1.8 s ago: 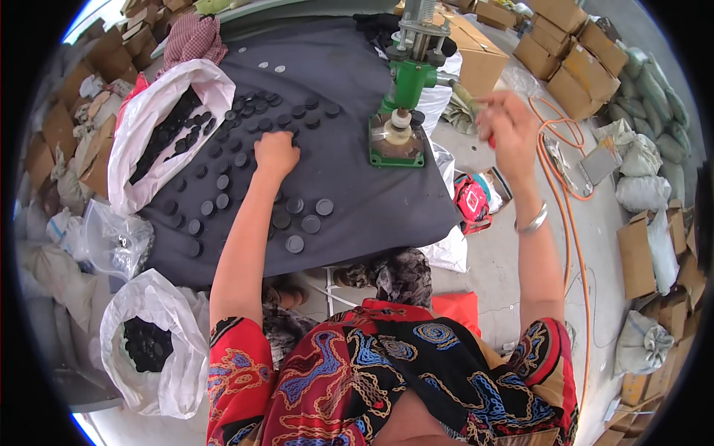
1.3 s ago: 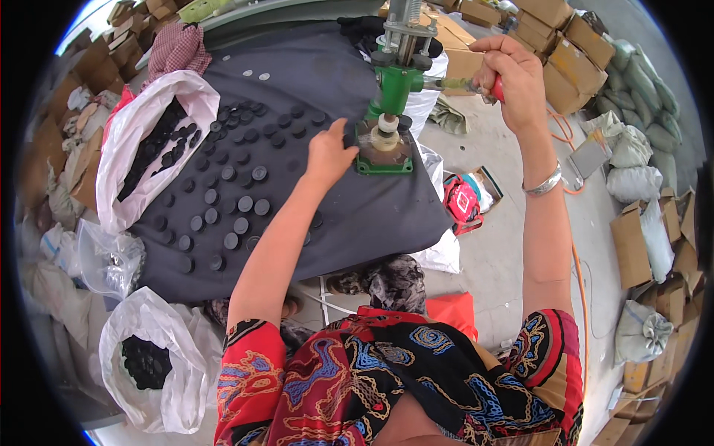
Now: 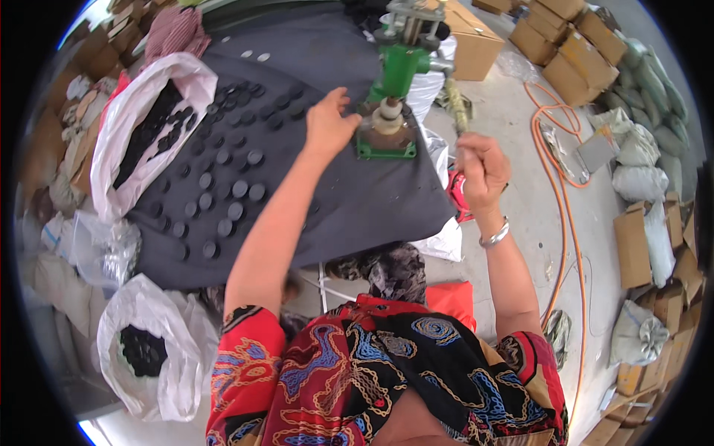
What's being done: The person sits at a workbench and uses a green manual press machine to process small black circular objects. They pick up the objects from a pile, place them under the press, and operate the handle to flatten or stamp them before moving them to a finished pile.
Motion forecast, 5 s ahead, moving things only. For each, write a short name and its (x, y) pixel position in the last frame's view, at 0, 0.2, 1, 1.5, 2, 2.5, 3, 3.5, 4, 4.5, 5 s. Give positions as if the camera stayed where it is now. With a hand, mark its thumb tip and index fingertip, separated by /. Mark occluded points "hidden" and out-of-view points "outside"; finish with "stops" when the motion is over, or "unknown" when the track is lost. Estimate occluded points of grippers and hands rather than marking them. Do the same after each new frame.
press lever with red knob: (459, 114) (456, 108) (469, 65) (473, 65) (471, 71) (457, 105) (468, 69) (470, 63) (470, 66) (457, 108) (463, 76)
black round cap: (279, 201) (279, 201) (319, 150) (375, 114) (380, 113) hidden hidden hidden hidden hidden hidden
black round cap: (311, 206) (311, 206) (311, 206) (311, 206) (311, 206) (311, 206) (342, 158) (370, 117) (381, 112) hidden hidden
black round cap: (296, 224) (296, 224) (296, 224) (296, 224) (296, 224) (296, 224) (296, 224) (296, 224) (296, 224) (296, 224) (324, 173)
left hand: (356, 117)/(342, 88) (287, 166)/(288, 147) (322, 158)/(320, 139) (382, 125)/(357, 88) (393, 122)/(363, 89) (314, 164)/(316, 145) (331, 185)/(331, 169) (371, 125)/(368, 105) (389, 122)/(368, 93) (303, 137)/(301, 114) (306, 216)/(310, 199)
right hand: (468, 147)/(461, 143) (470, 136)/(460, 131) (498, 35)/(480, 25) (498, 33)/(479, 24) (501, 48)/(482, 40) (467, 137)/(459, 132) (498, 44)/(482, 35) (498, 30)/(479, 21) (500, 41)/(484, 32) (467, 142)/(458, 135) (492, 68)/(478, 57)

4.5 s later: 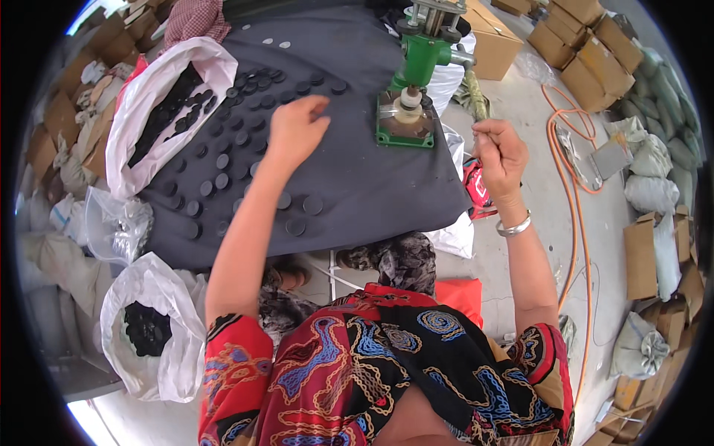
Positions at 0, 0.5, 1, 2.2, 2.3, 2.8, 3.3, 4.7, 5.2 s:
press lever with red knob: (476, 100) (483, 69) (488, 56) (475, 98) (472, 88) (487, 65) (487, 58) (483, 77) (486, 61)
black round cap: (312, 205) (343, 158) (372, 116) (426, 95) (426, 95) (426, 95) (426, 95) hidden hidden
black round cap: (296, 226) (296, 226) (296, 226) (296, 226) (296, 226) (341, 165) (384, 113) hidden hidden
black round cap: (276, 202) (276, 202) (276, 202) (276, 202) (276, 202) (276, 202) (276, 202) hidden (338, 161)
left hand: (324, 122)/(324, 99) (322, 200)/(327, 183) (380, 126)/(367, 93) (307, 151)/(312, 126) (300, 167)/(305, 143) (325, 203)/(327, 182) (390, 124)/(373, 85) (281, 192)/(287, 170) (339, 167)/(340, 144)
right hand: (486, 134)/(477, 127) (512, 63)/(498, 52) (517, 24)/(500, 15) (485, 127)/(478, 121) (490, 118)/(481, 112) (514, 42)/(499, 32) (517, 30)/(501, 22) (509, 83)/(495, 75) (517, 38)/(500, 30)

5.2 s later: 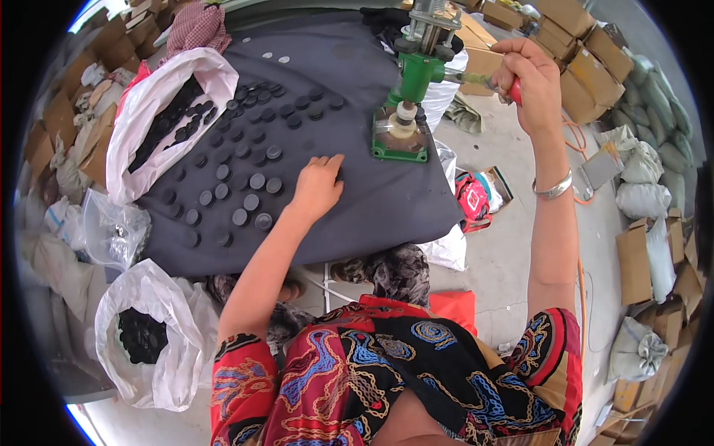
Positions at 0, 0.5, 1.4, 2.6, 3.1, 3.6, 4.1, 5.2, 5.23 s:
press lever with red knob: (480, 80) (479, 79) (467, 107) (478, 77) (464, 108) (471, 90) (480, 80) (476, 84) (477, 89)
black round cap: (338, 174) (395, 119) (421, 114) hidden hidden hidden hidden hidden hidden
black round cap: (263, 221) (263, 221) hidden (397, 118) (389, 119) hidden hidden hidden hidden
black round cap: (274, 185) (274, 185) (274, 185) (274, 185) (274, 185) (297, 177) (319, 170) (397, 121) (397, 121)
left hand: (337, 181)/(339, 158) (398, 130)/(381, 97) (283, 184)/(286, 162) (401, 127)/(387, 97) (394, 130)/(377, 100) (274, 195)/(276, 181) (321, 180)/(320, 158) (409, 129)/(384, 94) (408, 129)/(384, 95)
right hand: (509, 58)/(494, 50) (511, 59)/(495, 52) (485, 134)/(477, 129) (512, 57)/(497, 49) (484, 137)/(477, 131) (496, 101)/(486, 95) (507, 54)/(493, 47) (507, 75)/(494, 67) (506, 87)/(493, 78)

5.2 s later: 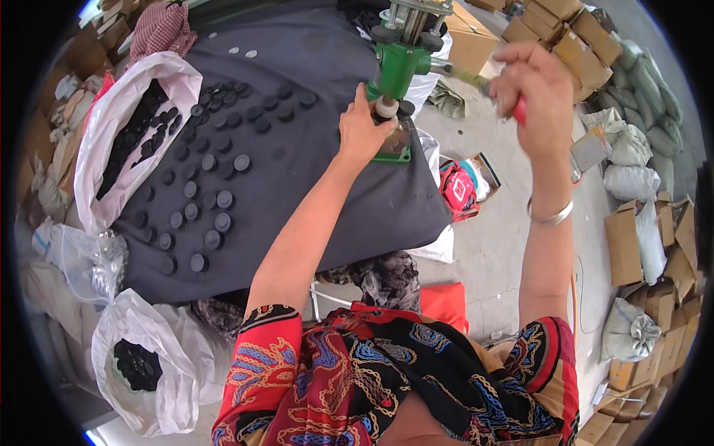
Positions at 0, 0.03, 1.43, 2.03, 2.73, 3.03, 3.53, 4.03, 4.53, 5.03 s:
press lever with red knob: (473, 80) (474, 87) (479, 92) (487, 67) (473, 112) (483, 83) (486, 80) (487, 78) (487, 77) (486, 55)
black round cap: (222, 222) (222, 222) (344, 145) (382, 114) hidden hidden hidden hidden hidden hidden
black round cap: (224, 198) (224, 198) (224, 198) (224, 198) hidden hidden hidden hidden (378, 121) (384, 119)
left hand: (390, 125)/(361, 87) (389, 125)/(361, 87) (348, 152)/(343, 127) (389, 124)/(372, 93) (261, 165)/(255, 144) (233, 205)/(231, 184) (244, 201)/(243, 181) (258, 215)/(248, 192) (382, 131)/(363, 89) (395, 125)/(371, 81)
right hand: (511, 72)/(495, 61) (509, 85)/(494, 74) (513, 103)/(498, 90) (524, 37)/(508, 29) (486, 152)/(482, 146) (499, 71)/(486, 65) (499, 52)/(482, 45) (512, 58)/(502, 51) (516, 60)/(501, 50) (516, 10)/(504, 5)

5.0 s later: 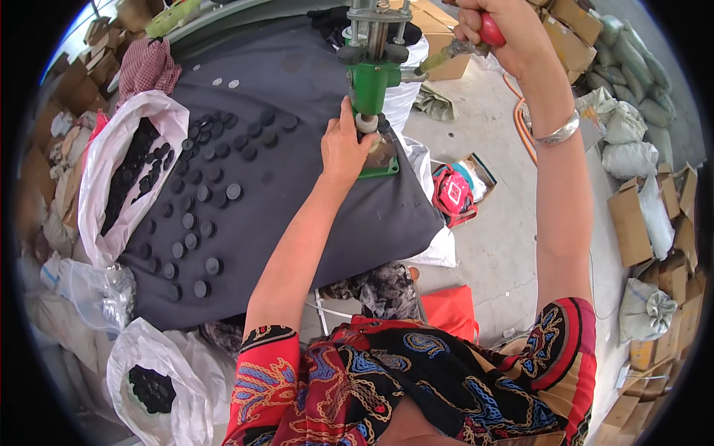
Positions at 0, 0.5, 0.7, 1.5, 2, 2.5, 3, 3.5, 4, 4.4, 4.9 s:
press lever with red knob: (444, 56) (443, 47) (444, 41) (449, 64) (438, 118) (447, 85) (444, 70) (444, 71) (437, 115) (443, 93) (440, 72)
black round cap: (212, 265) (212, 265) (212, 265) (212, 265) (212, 265) (270, 207) (342, 148) (361, 132) hidden hidden hidden
black round cap: (201, 289) (201, 289) (201, 289) (201, 289) (201, 289) (201, 289) (201, 289) (201, 289) (201, 289) (245, 234) (323, 155)
left hand: (375, 138)/(345, 99) (383, 141)/(346, 92) (386, 137)/(345, 91) (373, 139)/(336, 101) (332, 163)/(311, 129) (229, 265)/(216, 249) (351, 156)/(338, 132) (372, 139)/(344, 107) (322, 178)/(303, 147) (216, 287)/(202, 274) (337, 164)/(310, 124)
right hand: (466, 4)/(453, 1) outside outside (476, 21)/(463, 18) (457, 167)/(454, 162) (477, 70)/(463, 64) (472, 31)/(455, 26) (476, 38)/(459, 34) (454, 162)/(453, 158) (472, 86)/(460, 79) (470, 36)/(451, 31)

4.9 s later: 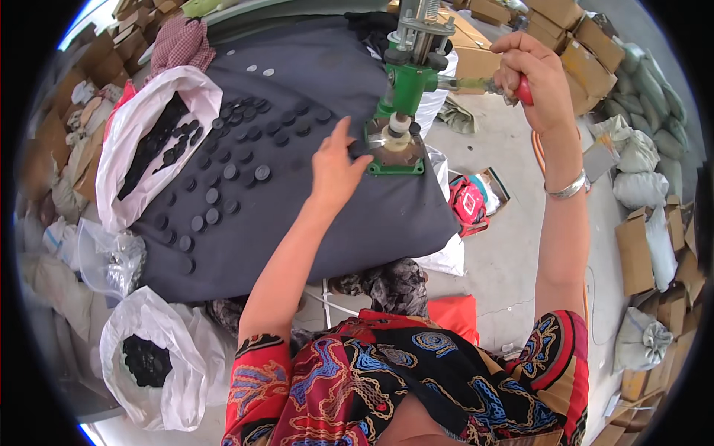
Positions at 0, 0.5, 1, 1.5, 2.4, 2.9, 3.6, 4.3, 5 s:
press lever with red knob: (477, 85) (483, 87) (468, 122) (480, 94) (480, 85) (466, 126) (477, 95) (479, 82) (480, 87)
black round cap: (357, 148) (392, 132) hidden hidden hidden hidden hidden hidden hidden
black round cap: (185, 265) (185, 265) (185, 265) (249, 217) (392, 132) hidden hidden hidden hidden
black round cap: (185, 243) (185, 243) (185, 243) (185, 243) (185, 243) (185, 243) (187, 248) (318, 165) (394, 130)
left hand: (367, 159)/(347, 117) (403, 139)/(376, 103) (302, 175)/(289, 150) (203, 258)/(187, 249) (402, 140)/(380, 106) (362, 152)/(347, 121) (195, 247)/(182, 235) (322, 176)/(306, 142) (407, 139)/(380, 106)
right hand: (507, 56)/(491, 49) (512, 64)/(498, 57) (482, 166)/(478, 160) (517, 83)/(506, 76) (511, 58)/(496, 53) (478, 173)/(475, 169) (509, 81)/(497, 75) (511, 53)/(496, 46) (512, 66)/(498, 60)

